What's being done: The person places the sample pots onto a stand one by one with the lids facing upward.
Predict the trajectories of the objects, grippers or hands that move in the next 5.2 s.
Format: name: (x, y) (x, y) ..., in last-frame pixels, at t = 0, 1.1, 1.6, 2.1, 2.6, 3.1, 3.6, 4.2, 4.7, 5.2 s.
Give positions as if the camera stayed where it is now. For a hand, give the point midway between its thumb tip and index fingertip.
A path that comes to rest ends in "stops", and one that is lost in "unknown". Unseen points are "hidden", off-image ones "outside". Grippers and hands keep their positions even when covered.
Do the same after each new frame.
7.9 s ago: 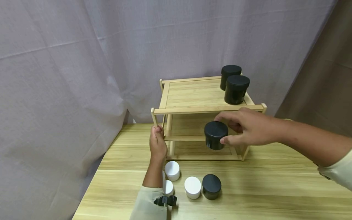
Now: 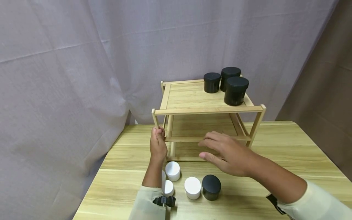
medium black lidded pot: (211, 187) (211, 187) (211, 187) (211, 187) (211, 187) (211, 187) (213, 185) (214, 177) (218, 171) (220, 164)
right hand: (205, 150) (212, 167) (212, 173) (216, 180) (217, 185) (217, 186) (218, 183) (219, 174) (222, 169) (226, 162)

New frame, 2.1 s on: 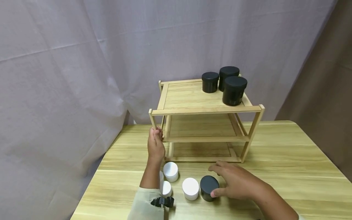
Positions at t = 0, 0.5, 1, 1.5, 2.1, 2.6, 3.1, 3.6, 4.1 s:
medium black lidded pot: (209, 188) (209, 188) (209, 188) (211, 186) (212, 178) (216, 172) (218, 165) (216, 158) (214, 143)
right hand: (214, 181) (215, 186) (215, 187) (216, 184) (217, 175) (220, 170) (224, 163) (222, 155) (220, 140)

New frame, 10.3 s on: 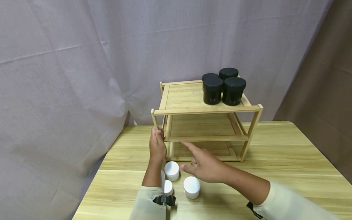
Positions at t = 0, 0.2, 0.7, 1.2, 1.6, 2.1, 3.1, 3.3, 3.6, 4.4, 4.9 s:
white lidded pot: (191, 187) (191, 187) (191, 187) (191, 187) (191, 187) (192, 188) (192, 186) (193, 185) (194, 183) (194, 179) (195, 174)
right hand: (185, 153) (185, 158) (191, 169) (196, 172) (197, 177) (198, 184) (198, 188) (198, 187) (198, 185) (198, 178) (197, 173)

